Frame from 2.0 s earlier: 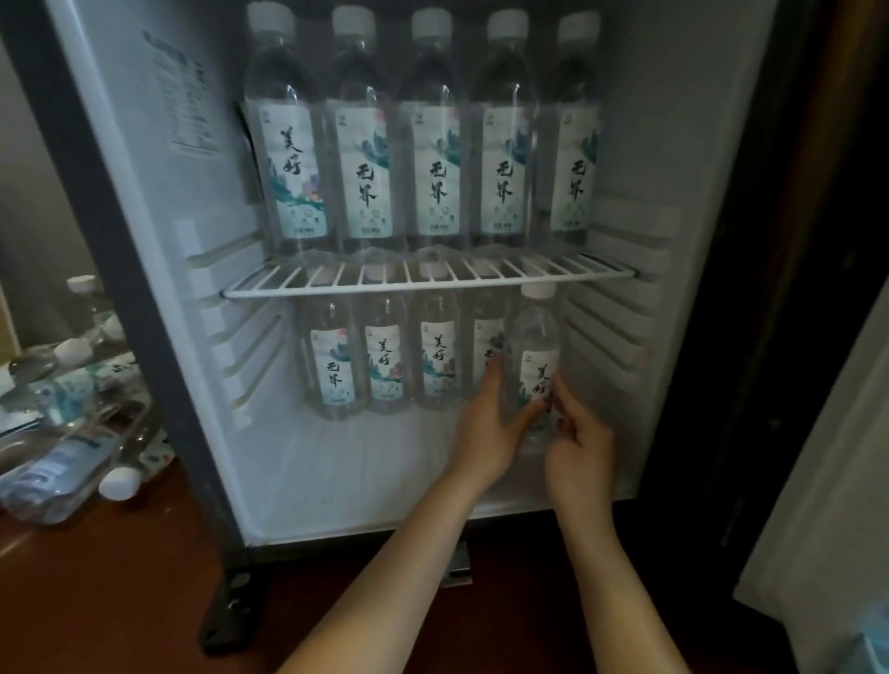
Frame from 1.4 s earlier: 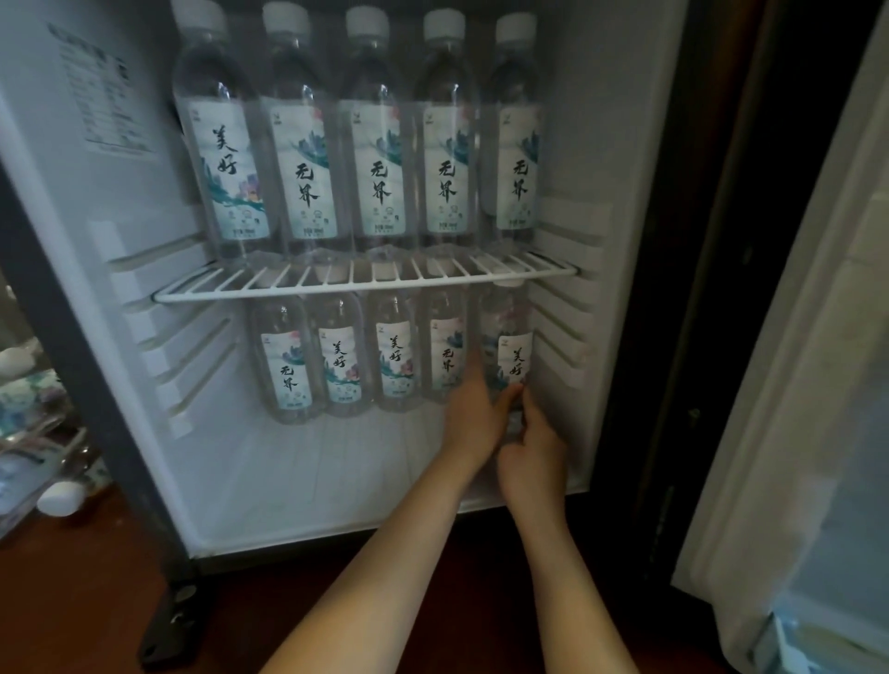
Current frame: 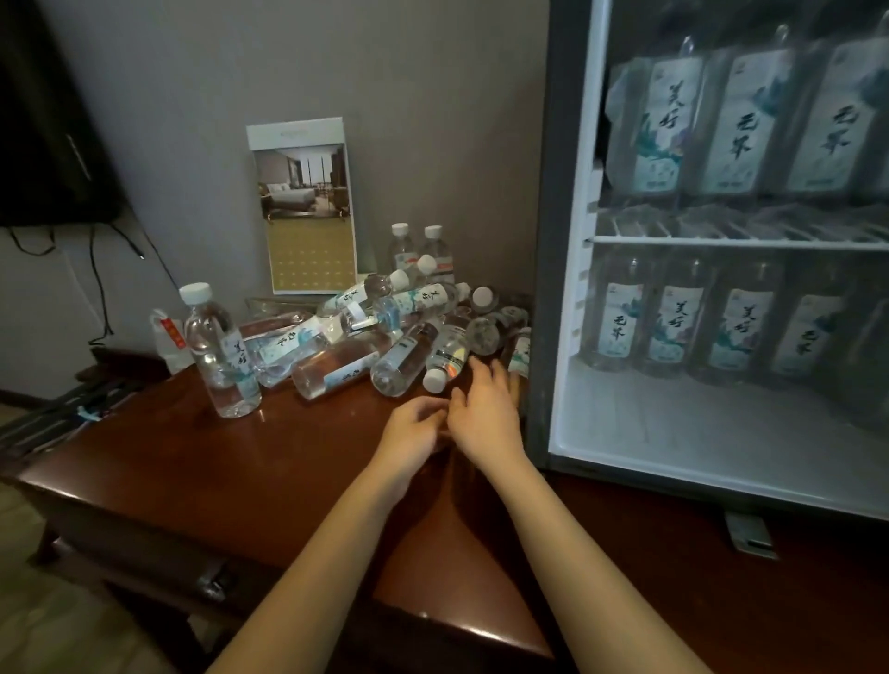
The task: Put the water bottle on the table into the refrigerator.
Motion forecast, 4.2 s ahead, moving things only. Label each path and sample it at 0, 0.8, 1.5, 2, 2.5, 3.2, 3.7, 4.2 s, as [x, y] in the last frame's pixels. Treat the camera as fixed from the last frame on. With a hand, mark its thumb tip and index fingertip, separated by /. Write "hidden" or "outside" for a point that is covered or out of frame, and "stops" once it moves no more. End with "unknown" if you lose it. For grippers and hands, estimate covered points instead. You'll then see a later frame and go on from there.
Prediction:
clear water bottle with white and teal label: [520, 356] [504, 360] [473, 389] [424, 347] [417, 385] [832, 400] [835, 349] [834, 345]
left hand: [445, 416]/[462, 409] [458, 362]/[473, 378] [466, 380]/[474, 388] [430, 385]/[420, 342] [432, 438]/[410, 366] [836, 462]/[798, 366] [847, 389]/[797, 321] [829, 381]/[797, 315]
right hand: [457, 386]/[473, 352] [480, 377]/[499, 367] [466, 379]/[506, 367] [426, 363]/[435, 330] [435, 437]/[444, 358] [821, 448]/[876, 374] [848, 392]/[859, 367] [858, 404]/[856, 375]

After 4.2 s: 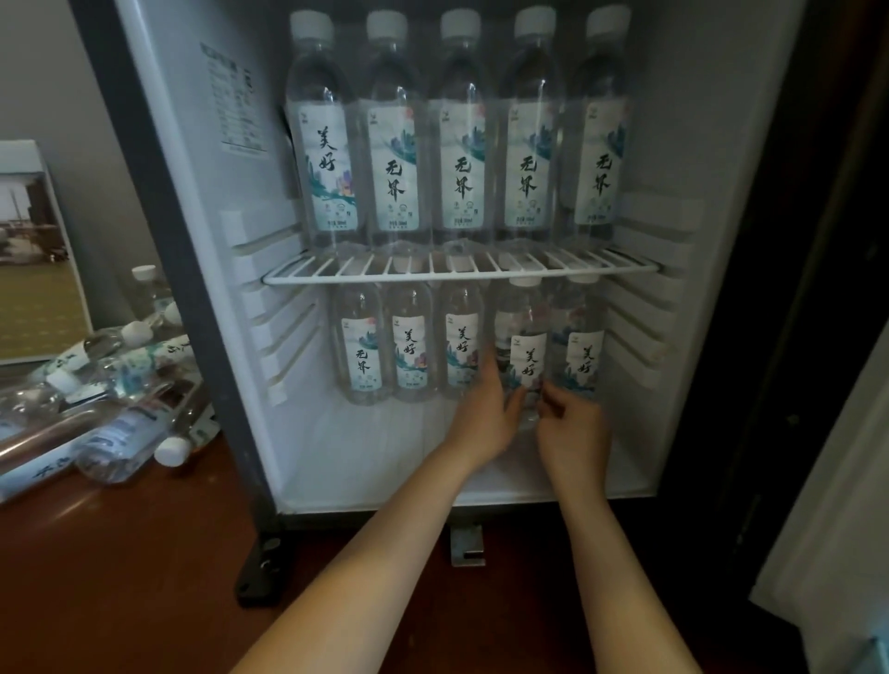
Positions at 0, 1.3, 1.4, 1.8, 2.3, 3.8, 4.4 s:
clear water bottle with white and teal label: [132, 434] [123, 432] [119, 433] [121, 437] [123, 454] [309, 408] [443, 368]
clear water bottle with red and white label: [193, 427] [197, 405] [201, 403] [176, 416] hidden [181, 392] [181, 392]
left hand: [523, 385]/[497, 331] [104, 483]/[114, 457] [91, 483]/[104, 455] [133, 494]/[101, 430] [162, 503]/[139, 455] [296, 466]/[264, 382] [447, 398]/[424, 338]
right hand: [544, 402]/[544, 377] [150, 486]/[159, 436] [150, 480]/[157, 433] [123, 442]/[118, 421] [66, 419]/[107, 399] [325, 481]/[338, 396] [448, 403]/[452, 344]

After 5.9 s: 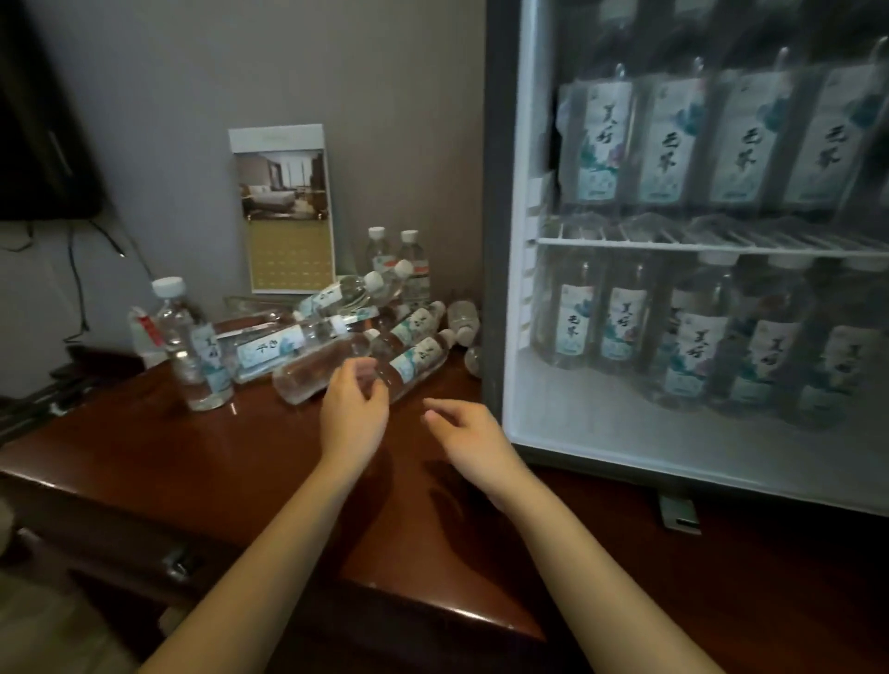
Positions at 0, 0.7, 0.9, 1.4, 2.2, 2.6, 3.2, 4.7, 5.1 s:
clear water bottle with white and teal label: [411, 366] [400, 382] [386, 401] [364, 395] [433, 404] [592, 377] [621, 337] [630, 328] [630, 328]
clear water bottle with white and teal label: [320, 367] [320, 367] [320, 367] [320, 367] [320, 367] [320, 367] [320, 367] [349, 374] [351, 377]
left hand: [379, 377]/[378, 364] [392, 394]/[369, 386] [376, 409]/[357, 403] [362, 464]/[356, 411] [471, 503]/[437, 404] [612, 460]/[577, 373] [640, 394]/[613, 348] [333, 398]/[328, 379] [329, 371]/[323, 374]
right hand: [424, 411]/[420, 397] [407, 384]/[399, 379] [399, 396]/[422, 384] [357, 415]/[380, 365] [423, 469]/[429, 390] [576, 431]/[588, 369] [627, 368]/[639, 332] [393, 416]/[370, 417] [387, 401]/[369, 398]

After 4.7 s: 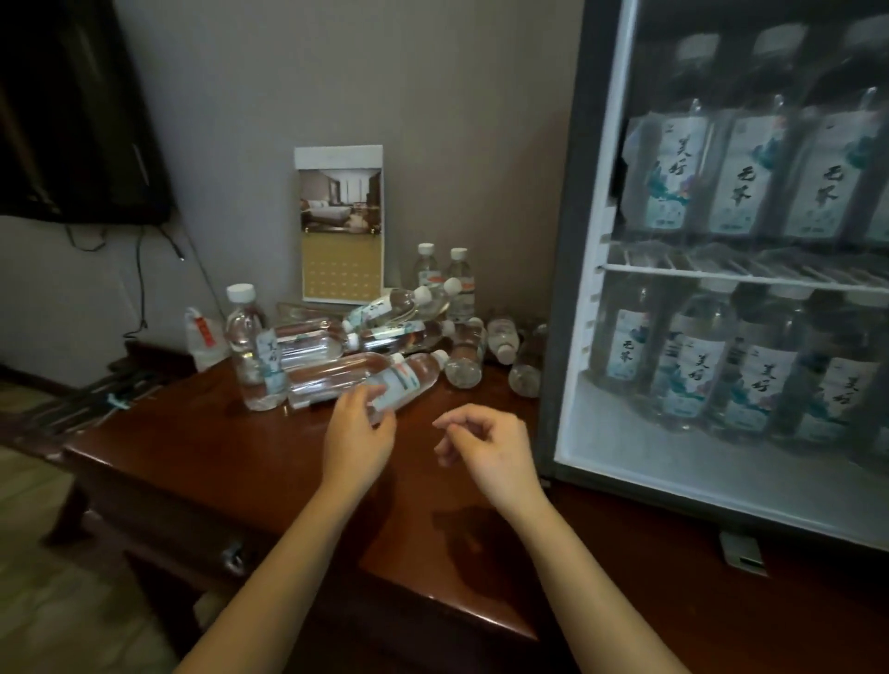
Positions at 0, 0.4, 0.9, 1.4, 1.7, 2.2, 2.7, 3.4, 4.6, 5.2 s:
clear water bottle with white and teal label: [400, 385] [399, 388] [426, 408] [429, 420] [423, 409] [444, 421] [619, 397] [629, 354] stops
left hand: [388, 408]/[383, 389] [382, 381]/[375, 383] [434, 441]/[403, 388] [432, 428]/[391, 394] [428, 444]/[392, 396] [449, 495]/[425, 427] [636, 491]/[598, 396] [641, 415]/[595, 351] [597, 401]/[612, 401] [368, 407]/[365, 379]
right hand: [452, 429]/[432, 429] [440, 414]/[424, 410] [432, 410]/[442, 390] [433, 422]/[447, 399] [426, 426]/[444, 395] [440, 459]/[445, 412] [622, 462]/[641, 389] [639, 391]/[645, 376] [620, 381]/[607, 421] [417, 423]/[403, 421]

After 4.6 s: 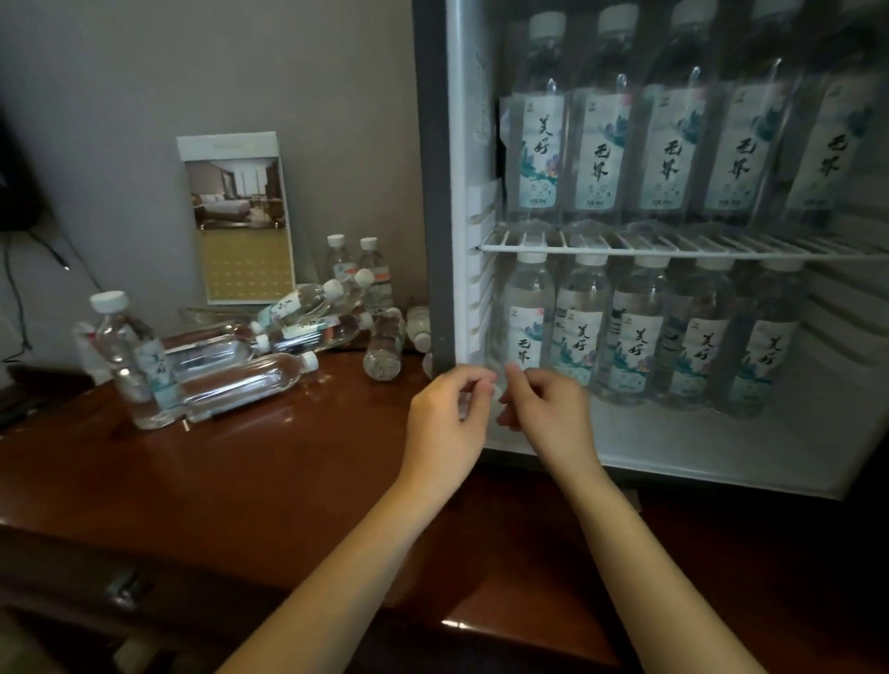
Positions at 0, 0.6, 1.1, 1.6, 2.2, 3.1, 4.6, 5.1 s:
clear water bottle with white and teal label: [243, 385] [243, 385] [246, 380] [262, 418] [296, 426] [356, 433] hidden hidden
left hand: [484, 380]/[497, 379] [265, 412]/[261, 383] [244, 402]/[218, 363] [272, 412]/[254, 409] [300, 424]/[274, 377] [362, 461]/[343, 376] unknown
right hand: [507, 359]/[496, 399] [312, 423]/[297, 422] [287, 414]/[285, 403] [288, 402]/[314, 388] [291, 392]/[304, 403] [354, 421]/[358, 401] unknown

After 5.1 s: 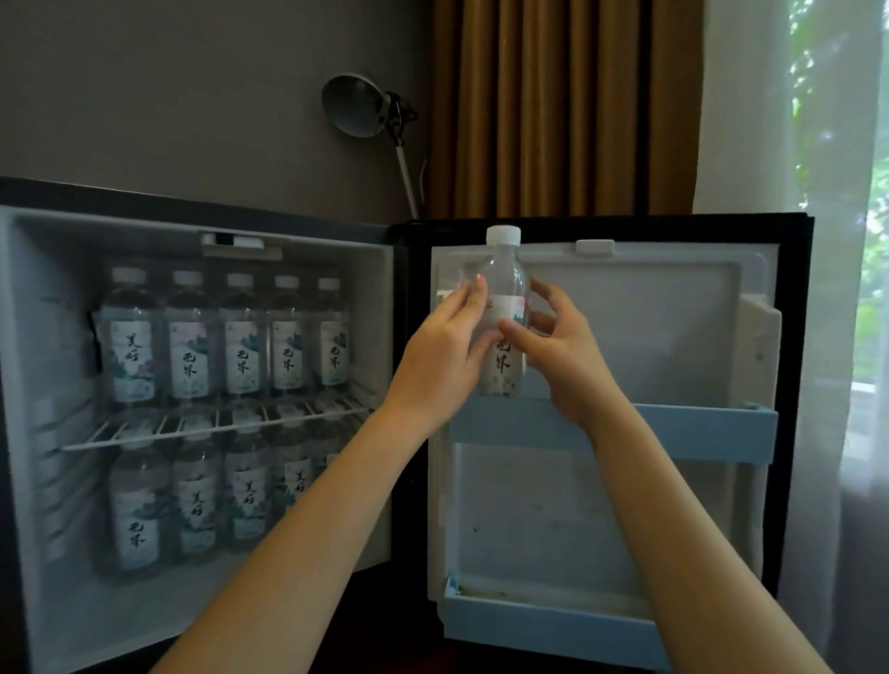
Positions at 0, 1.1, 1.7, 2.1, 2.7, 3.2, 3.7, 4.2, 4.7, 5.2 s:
clear water bottle with white and teal label: outside outside outside outside outside outside [71, 556] [367, 377] [571, 241] [556, 302]
left hand: [492, 327]/[478, 270] [187, 450]/[198, 400] outside outside outside outside [82, 630]/[70, 546] [397, 455]/[370, 381] [592, 309]/[556, 250] [567, 329]/[537, 292]
right hand: [498, 320]/[517, 278] [249, 424]/[240, 403] outside outside outside outside [66, 589]/[58, 571] [383, 409]/[369, 381] [591, 274]/[581, 239] [570, 313]/[580, 283]

